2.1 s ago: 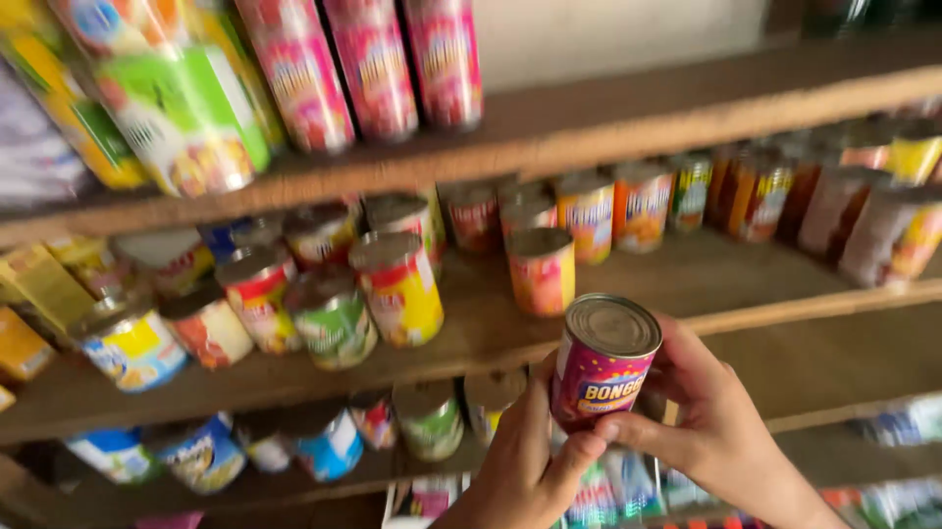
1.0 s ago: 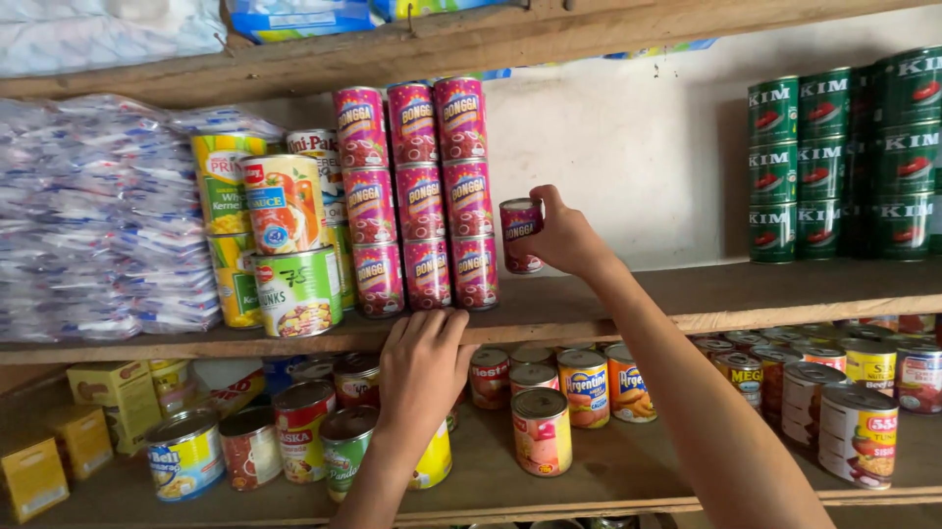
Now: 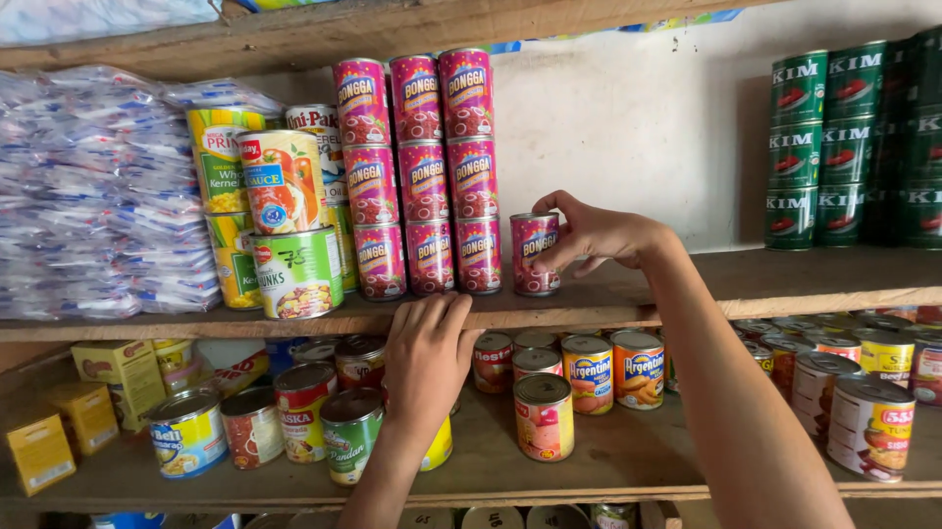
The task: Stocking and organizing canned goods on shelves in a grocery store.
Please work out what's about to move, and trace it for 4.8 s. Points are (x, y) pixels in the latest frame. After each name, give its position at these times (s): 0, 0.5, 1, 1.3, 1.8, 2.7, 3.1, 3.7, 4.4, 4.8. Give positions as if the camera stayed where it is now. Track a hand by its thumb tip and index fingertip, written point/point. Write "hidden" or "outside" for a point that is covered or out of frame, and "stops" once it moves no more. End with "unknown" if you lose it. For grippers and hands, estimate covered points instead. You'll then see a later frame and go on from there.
left hand: (476, 331)/(464, 299) (483, 364)/(463, 310) outside/(436, 449) outside outside unknown
right hand: (537, 268)/(535, 215) (577, 248)/(584, 201) outside/(542, 464) outside unknown

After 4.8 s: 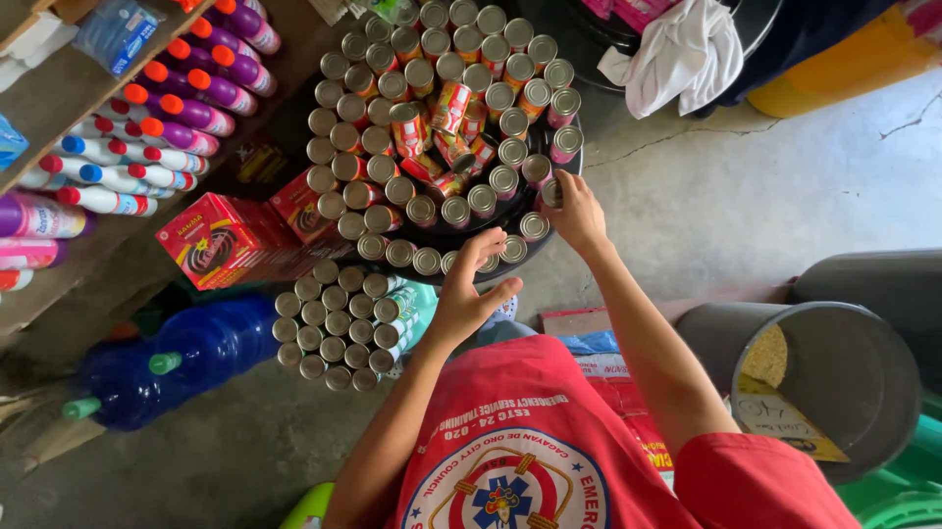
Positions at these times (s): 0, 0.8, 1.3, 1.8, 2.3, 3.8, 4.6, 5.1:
pink Bongga can: (552, 194) (456, 238) (291, 394) (199, 478) (159, 430) hidden hidden hidden
left hand: (520, 283)/(499, 231) (470, 280)/(435, 244) (264, 445)/(274, 389) (165, 517)/(187, 463) (127, 465)/(142, 432) unknown
right hand: (541, 209)/(560, 164) (445, 257)/(437, 198) (248, 441)/(225, 383) outside/(115, 492) (122, 483)/(100, 438) unknown

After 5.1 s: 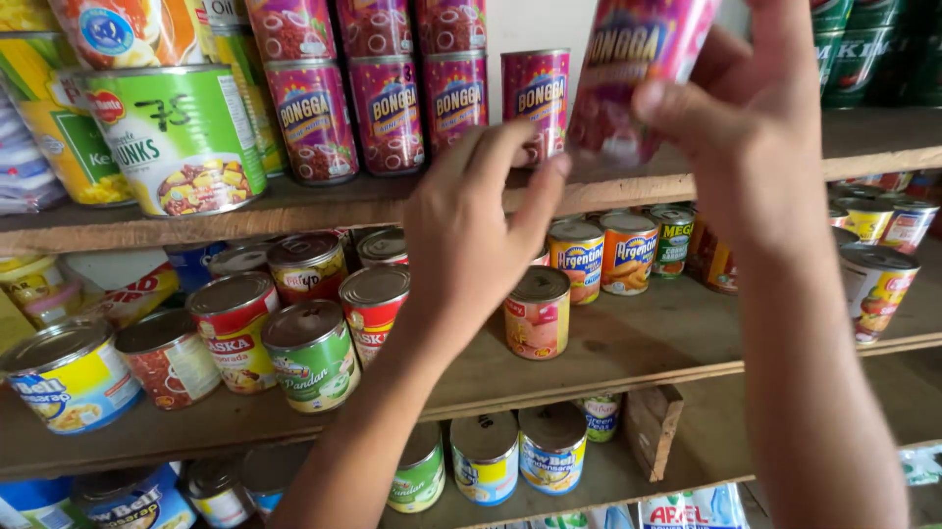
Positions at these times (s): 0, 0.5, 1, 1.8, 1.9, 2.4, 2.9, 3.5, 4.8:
pink Bongga can: (636, 71) (598, 105) (600, 107) hidden hidden hidden hidden hidden hidden
left hand: (565, 157)/(537, 137) (549, 160)/(531, 172) (547, 162)/(537, 144) (556, 306)/(542, 234) (559, 350)/(541, 283) outside outside outside outside
right hand: (637, 95)/outside (598, 117)/(626, 39) (646, 51)/(664, 1) (629, 306)/(654, 231) (636, 361)/(655, 302) outside outside outside outside

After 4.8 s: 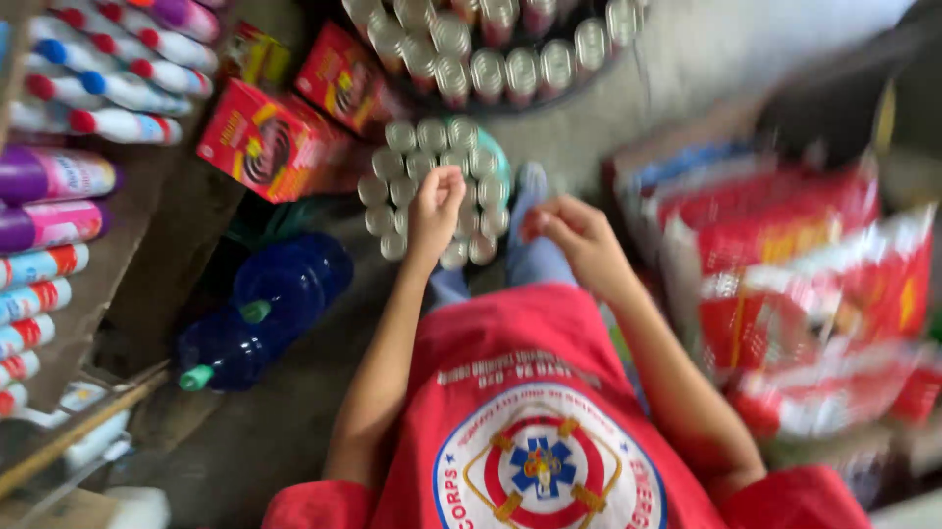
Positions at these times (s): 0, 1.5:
left hand: (462, 183)/(460, 172) (467, 76)/(425, 48)
right hand: (540, 223)/(530, 227) (578, 56)/(563, 66)

